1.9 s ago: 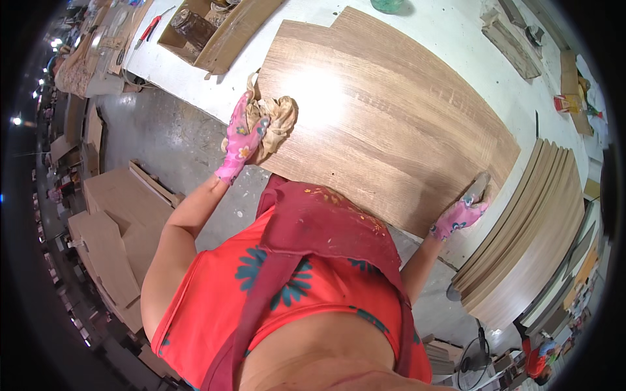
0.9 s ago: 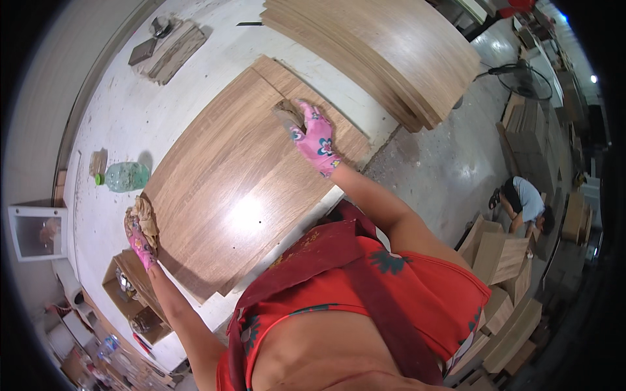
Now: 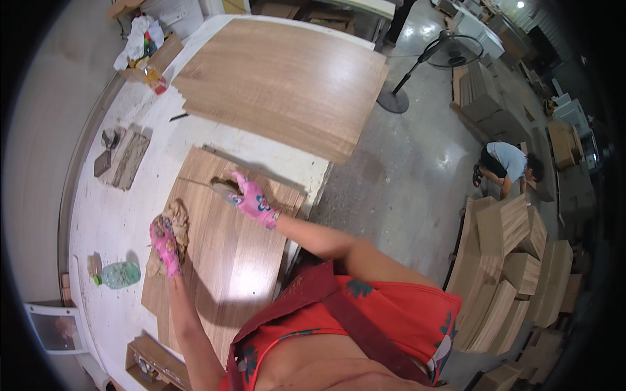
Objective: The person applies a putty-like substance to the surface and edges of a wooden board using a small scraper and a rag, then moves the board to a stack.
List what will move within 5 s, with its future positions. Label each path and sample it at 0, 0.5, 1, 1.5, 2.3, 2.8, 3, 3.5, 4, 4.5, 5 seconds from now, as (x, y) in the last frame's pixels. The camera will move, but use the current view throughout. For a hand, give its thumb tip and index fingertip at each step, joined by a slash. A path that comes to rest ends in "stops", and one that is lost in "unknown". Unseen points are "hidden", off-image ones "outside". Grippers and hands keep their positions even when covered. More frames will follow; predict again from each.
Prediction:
crumpled beige rag: (174, 227) (211, 194) (237, 314) (196, 356) (204, 353) (175, 320) (168, 239) (272, 137) (253, 98) (302, 119) (223, 212)
small gray-brown sanding block: (224, 188) (236, 164) (220, 172) (236, 208) (285, 200) (368, 139) (412, 128) (431, 141) (388, 114) (383, 95) (235, 169)
wood-grain board with groove: (217, 254) (217, 254) (217, 254) (217, 254) (229, 266) (252, 224) (279, 183) (308, 117) (289, 82) (274, 70) (251, 65)
left hand: (161, 224)/(156, 221) (201, 187)/(201, 178) (246, 313)/(237, 302) (197, 341)/(188, 336) (189, 355)/(187, 348) (164, 327)/(160, 314) (148, 237)/(148, 226) (290, 131)/(288, 112) (256, 79)/(248, 72) (312, 110)/(308, 95) (207, 210)/(196, 204)
right hand: (229, 194)/(230, 172) (238, 168)/(241, 148) (225, 176)/(226, 156) (241, 218)/(241, 193) (282, 198)/(288, 189) (378, 146)/(377, 129) (418, 137)/(417, 124) (446, 140)/(431, 136) (376, 134)/(383, 123) (372, 104)/(379, 94) (233, 183)/(230, 152)

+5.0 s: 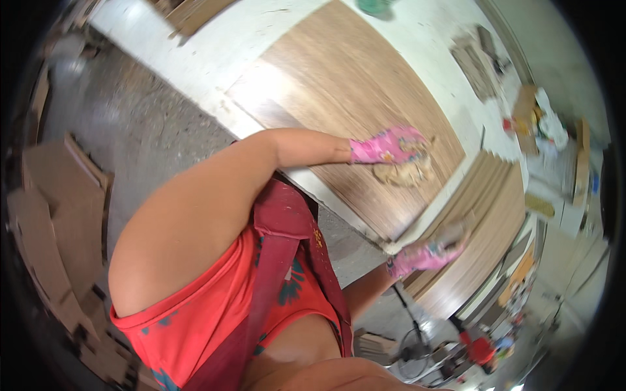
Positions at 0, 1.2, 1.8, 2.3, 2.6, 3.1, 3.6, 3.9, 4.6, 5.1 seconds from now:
crumpled beige rag: (405, 170) (392, 180) (385, 169) (405, 164) (402, 164) (400, 150) (389, 132) (392, 91) (397, 71) (402, 69)
small gray-brown sanding block: (450, 235) (324, 9) (331, 1) (438, 111) (469, 162) (436, 185) (369, 254) (384, 230) (383, 224) (384, 223)
wood-grain board: (347, 112) (347, 112) (347, 112) (347, 112) (347, 112) (347, 112) (347, 112) (359, 116) (369, 110) (370, 113)
left hand: (414, 156)/(422, 146) (417, 161)/(429, 151) (378, 153)/(393, 142) (402, 151)/(418, 141) (401, 150)/(414, 139) (411, 135)/(416, 127) (384, 123)/(399, 112) (396, 83)/(407, 75) (402, 79)/(417, 78) (400, 74)/(414, 69)
right hand: (443, 231)/(461, 233) (316, 18)/(324, 16) (316, 1)/outside (441, 115)/(441, 113) (469, 164)/(470, 163) (433, 189)/(441, 183) (364, 255)/(375, 249) (371, 226)/(390, 226) (368, 221)/(390, 223) (372, 217)/(388, 225)

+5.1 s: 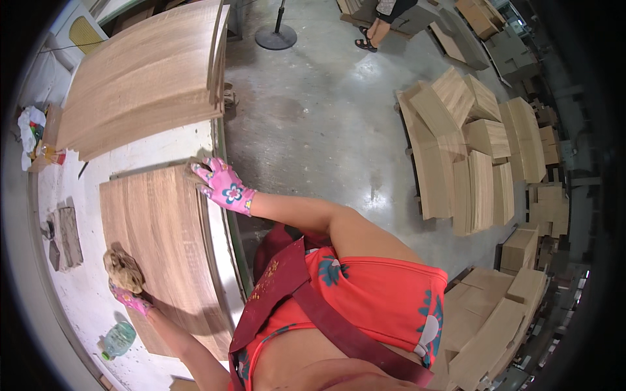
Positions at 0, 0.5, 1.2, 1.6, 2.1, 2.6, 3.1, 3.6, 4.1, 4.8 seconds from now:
crumpled beige rag: (123, 269) (118, 255) (128, 255) (127, 253) (161, 286) (171, 291) (154, 283) (206, 301) (216, 224) (233, 344)
small gray-brown sanding block: (197, 172) (214, 278) (204, 152) (224, 282) (205, 213) (240, 354) (206, 206) (170, 152) (169, 157) (168, 160)
wood-grain board: (161, 254) (159, 239) (186, 246) (185, 247) (190, 271) (190, 269) (182, 265) (173, 262) stops
left hand: (126, 267)/(115, 263) (128, 269)/(118, 264) (118, 262)/(111, 257) (114, 264)/(109, 259) (162, 305)/(146, 297) (172, 299)/(150, 291) (176, 298)/(156, 292) (229, 321)/(199, 315) (226, 236)/(205, 219) (255, 353)/(243, 357)
right hand: (203, 188)/(195, 167) (225, 291)/(212, 277) (208, 162)/(201, 145) (238, 287)/(219, 275) (221, 218)/(199, 219) (252, 352)/(244, 354) (214, 202)/(202, 203) (175, 157)/(168, 145) (176, 162)/(166, 148) (169, 166)/(157, 151)

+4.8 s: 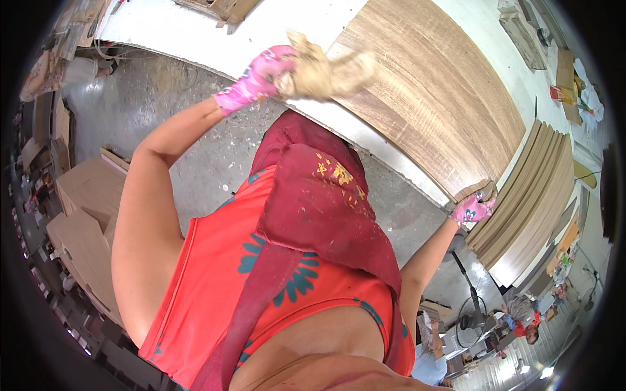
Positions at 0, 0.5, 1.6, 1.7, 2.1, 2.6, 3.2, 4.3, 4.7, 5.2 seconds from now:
crumpled beige rag: (321, 72) (287, 34) (391, 25) (389, 26) (383, 33) (379, 40) (376, 17) (277, 37) (288, 42) (282, 40)
small gray-brown sanding block: (487, 192) (487, 193) (308, 95) (307, 100) (309, 113) (305, 99) (421, 125) hidden hidden (457, 95)
small metal scraper: hidden hidden hidden hidden hidden hidden hidden outside outside (332, 52)
left hand: (285, 82)/(295, 67) (282, 41)/(273, 16) (377, 43)/(376, 12) (376, 47)/(380, 15) (368, 46)/(374, 11) (368, 46)/(374, 16) (364, 47)/(368, 18) (280, 64)/(264, 43) (289, 76)/(279, 49) (281, 71)/(271, 46)
right hand: (485, 189)/(497, 192) (484, 186)/(499, 190) (321, 120)/(313, 91) (321, 123)/(313, 95) (318, 129)/(312, 104) (312, 117)/(305, 103) (414, 137)/(434, 120) outside outside (352, 70)/(344, 67)

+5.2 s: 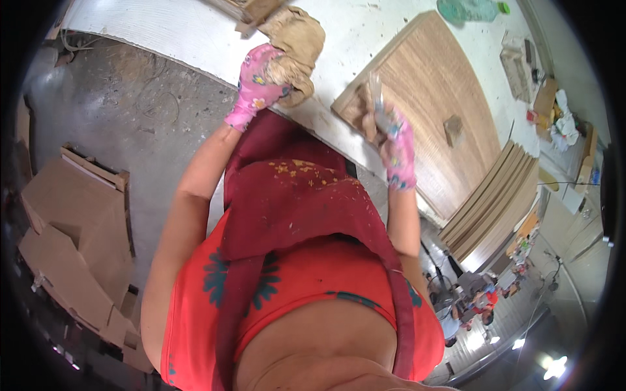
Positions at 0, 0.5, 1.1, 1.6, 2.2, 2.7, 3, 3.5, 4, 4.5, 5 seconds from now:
crumpled beige rag: (293, 49) (281, 51) (283, 51) (281, 52) stops
small metal scraper: (379, 103) (341, 137) (342, 133) (336, 128) (337, 128) (341, 130) (343, 135) (352, 130) (339, 128) stops
left hand: (288, 84)/(280, 54) (277, 75)/(266, 46) stops
right hand: (382, 114)/(370, 103) (339, 146)/(330, 141) (340, 141)/(332, 136) (335, 136)/(327, 131) (335, 133)/(327, 131) (338, 137)/(330, 134) (341, 143)/(335, 138) (356, 137)/(347, 127) (338, 133)/(331, 128) stops

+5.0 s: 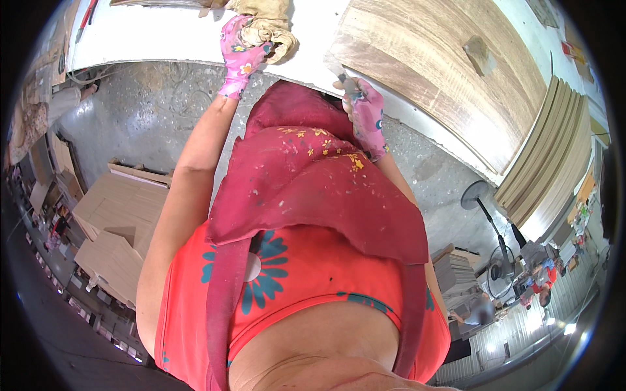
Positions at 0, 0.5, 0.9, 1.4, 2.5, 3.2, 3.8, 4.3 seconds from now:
right hand: (347, 82)/(337, 80) (347, 77)/(337, 80) (344, 83)/(334, 86) (343, 83)/(334, 85) (352, 94)/(346, 81) (350, 88)/(345, 84) (352, 89)/(345, 86) (357, 86)/(347, 86)

